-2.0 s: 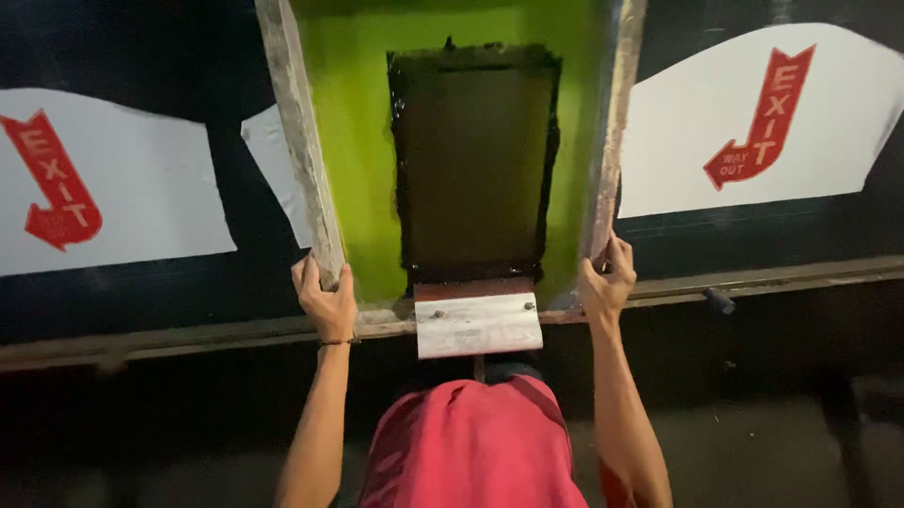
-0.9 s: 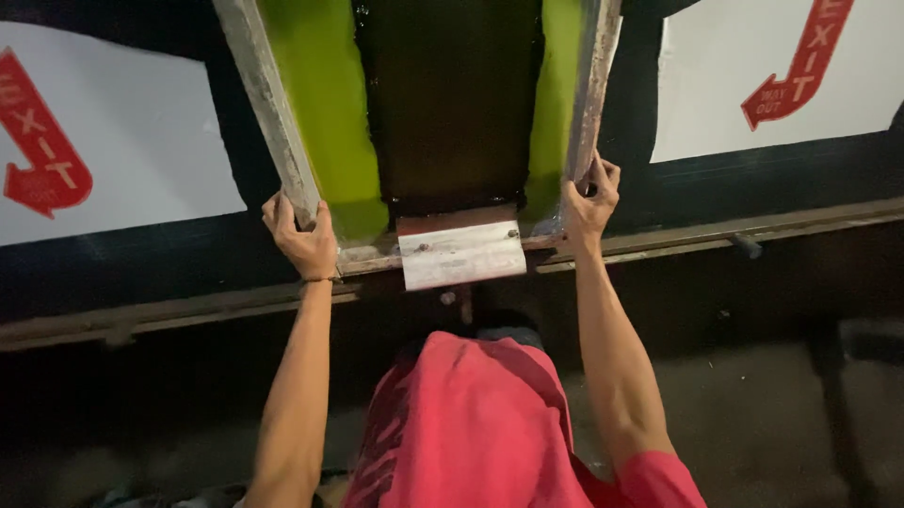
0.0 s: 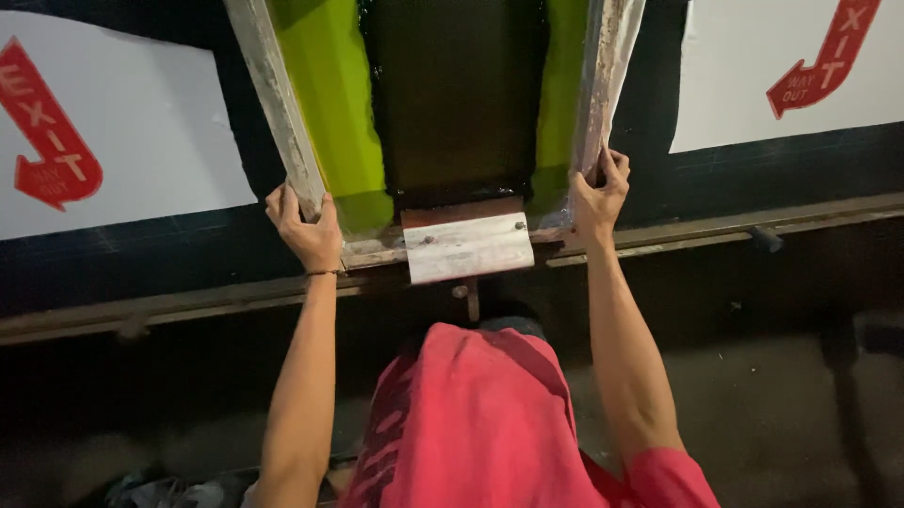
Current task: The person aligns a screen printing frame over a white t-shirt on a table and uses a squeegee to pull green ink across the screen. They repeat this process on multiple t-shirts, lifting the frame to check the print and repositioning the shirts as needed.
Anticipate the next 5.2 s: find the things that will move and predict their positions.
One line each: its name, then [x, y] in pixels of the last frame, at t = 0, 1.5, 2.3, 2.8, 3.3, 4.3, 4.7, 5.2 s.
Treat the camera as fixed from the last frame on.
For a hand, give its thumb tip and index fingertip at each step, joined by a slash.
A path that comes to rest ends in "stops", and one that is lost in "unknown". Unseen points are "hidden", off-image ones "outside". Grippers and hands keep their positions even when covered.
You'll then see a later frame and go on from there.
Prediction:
metal-handled squeegee: [468, 243] [465, 245] [464, 244] [461, 247] [460, 248] [462, 226] [463, 239] [462, 213]
left hand: [324, 195]/[292, 180] [324, 195]/[289, 180] [434, 291]/[411, 253] [404, 265]/[424, 258] [399, 268]/[420, 259] [403, 239]/[421, 240] [408, 246]/[421, 245] [417, 233]/[418, 219]
right hand: [577, 177]/[602, 139] [573, 178]/[600, 139] [508, 276]/[505, 247] [510, 258]/[497, 243] [508, 263]/[498, 250] [511, 229]/[502, 226] [516, 238]/[504, 234] [505, 223]/[509, 207]

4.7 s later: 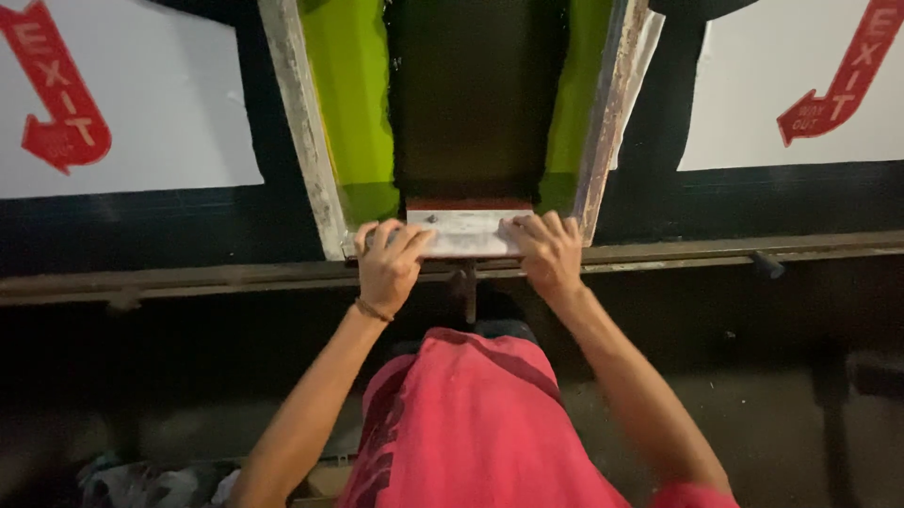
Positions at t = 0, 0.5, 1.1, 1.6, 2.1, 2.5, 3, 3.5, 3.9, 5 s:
metal-handled squeegee: [469, 231] [469, 206] [464, 203] [466, 117] outside [467, 42] [466, 160] [467, 193] outside [475, 97]
left hand: [413, 231]/[427, 231] [423, 219]/[425, 206] [423, 213]/[419, 205] [422, 126]/[416, 106] outside [368, 22]/[406, 23] [393, 160]/[414, 163] [390, 189]/[413, 188] outside [405, 82]/[419, 90]
right hand: [524, 232]/[511, 228] [513, 218]/[518, 201] [504, 218]/[511, 202] [512, 134]/[519, 119] outside [545, 42]/[522, 20] [522, 155]/[510, 157] [518, 181]/[515, 182] outside [541, 78]/[530, 85]

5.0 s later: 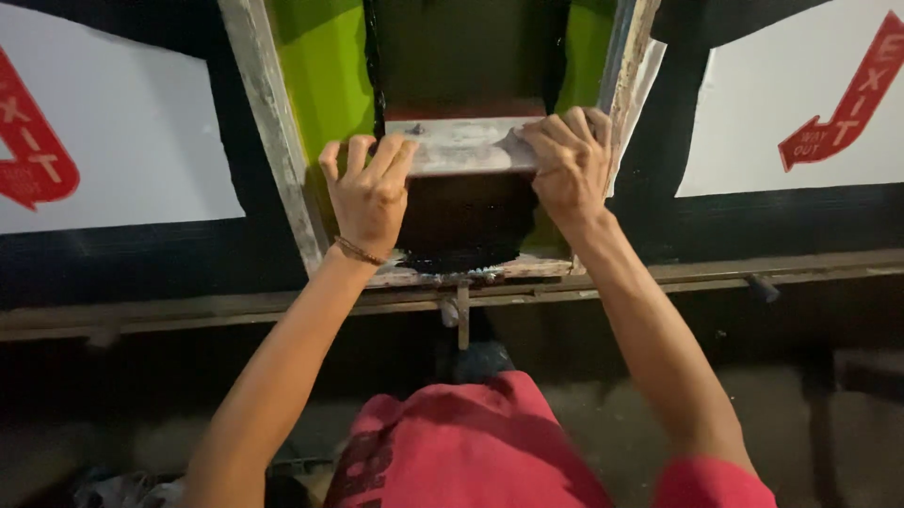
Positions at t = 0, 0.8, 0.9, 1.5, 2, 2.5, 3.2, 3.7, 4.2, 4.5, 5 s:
wooden screen printing frame with green mesh: [458, 83] [458, 83] [458, 83] [458, 83] [458, 83] [457, 70] [464, 83] [466, 83] [428, 58] [389, 78] [376, 87]
metal-handled squeegee: [468, 143] [463, 230] [464, 236] [466, 239] [468, 259] [468, 261] [484, 273] [480, 284] [443, 264] [418, 270] [409, 280]
left hand: [392, 141]/[408, 150] [400, 254]/[415, 256] [401, 261]/[417, 263] [392, 285]/[416, 285] [425, 343]/[406, 301] [315, 234]/[276, 217] [277, 251]/[241, 222] [253, 253]/[221, 222] [260, 243]/[221, 219] [255, 249]/[217, 226] [266, 248]/[226, 224]
right hand: [536, 137]/[524, 144] [513, 241]/[508, 240] [506, 250]/[507, 248] [508, 275]/[509, 281] [485, 327]/[504, 292] [568, 223]/[606, 199] [581, 228]/[608, 195] [565, 238]/[588, 205] [557, 235]/[577, 202] [535, 236]/[566, 200] [542, 236]/[575, 199]

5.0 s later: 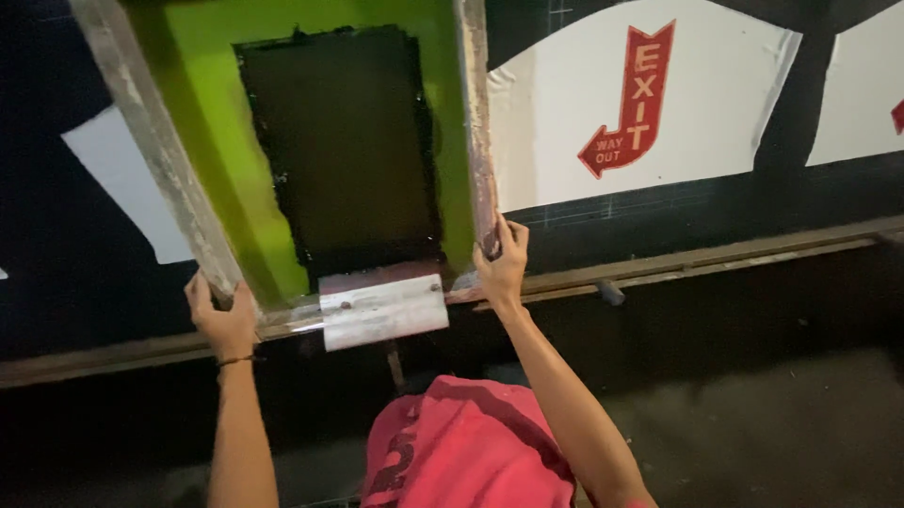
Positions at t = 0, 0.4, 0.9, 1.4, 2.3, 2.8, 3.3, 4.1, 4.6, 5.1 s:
wooden screen printing frame with green mesh: [336, 141] [319, 138] [318, 165] stops
left hand: [237, 283]/[201, 266] [335, 254]/[308, 238] [631, 246]/[635, 235] [641, 248]/[645, 245] [654, 246]/[658, 240] [744, 235]/[747, 221] outside outside outside [889, 254]/[885, 240]
right hand: [479, 248]/[499, 213] [566, 236]/[571, 212] [684, 218]/[679, 214] [686, 221]/[680, 223] [694, 225]/[687, 221] [778, 221]/[768, 216] outside outside outside [903, 248]/[889, 243]

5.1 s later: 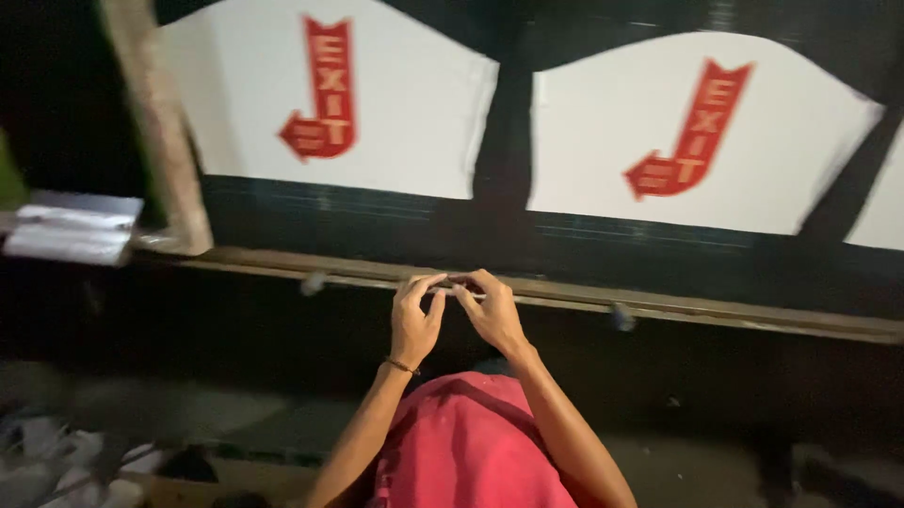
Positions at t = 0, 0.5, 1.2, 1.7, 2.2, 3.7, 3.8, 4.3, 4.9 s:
wooden screen printing frame with green mesh: [59, 78] [59, 78] [85, 54] [116, 69] [111, 62] [88, 72] [84, 68] [49, 59] [35, 55]
metal-handled squeegee: [75, 229] [75, 229] [75, 229] [89, 234] [96, 234] [94, 228] [93, 227] [72, 223] [75, 224]
left hand: [439, 291]/[446, 277] [180, 311]/[191, 299] outside outside outside outside outside outside [209, 205]/[208, 187]
right hand: [453, 288]/[451, 281] [207, 287]/[214, 281] [74, 184]/[106, 154] [97, 180]/[121, 157] [113, 183]/[116, 156] [104, 183]/[107, 154] [106, 184]/[110, 155] [109, 187]/[130, 163] [259, 224]/[262, 203]

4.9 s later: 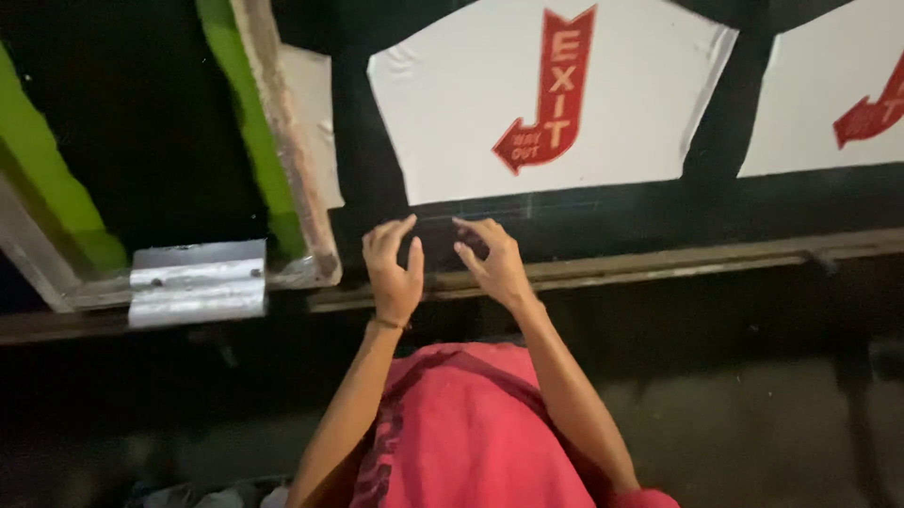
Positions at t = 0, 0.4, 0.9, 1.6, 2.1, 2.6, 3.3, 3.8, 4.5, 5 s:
wooden screen printing frame with green mesh: [120, 106] [120, 106] [120, 106] [120, 106] [120, 106] [120, 106] [120, 106] [118, 134] [91, 134] [68, 138]
left hand: [411, 241]/[411, 222] [495, 237]/[501, 222] [501, 235]/[505, 222] [502, 236]/[508, 223] [505, 238]/[511, 223] [461, 242]/[469, 223] outside outside outside [93, 341]/[53, 302]
right hand: [454, 250]/[452, 226] [500, 251]/[499, 237] [507, 247]/[503, 233] [509, 245]/[505, 232] [503, 245]/[504, 236] [496, 236]/[498, 228] [248, 221]/[271, 188] [256, 228]/[267, 189] [257, 224]/[267, 187] [173, 329]/[155, 298]

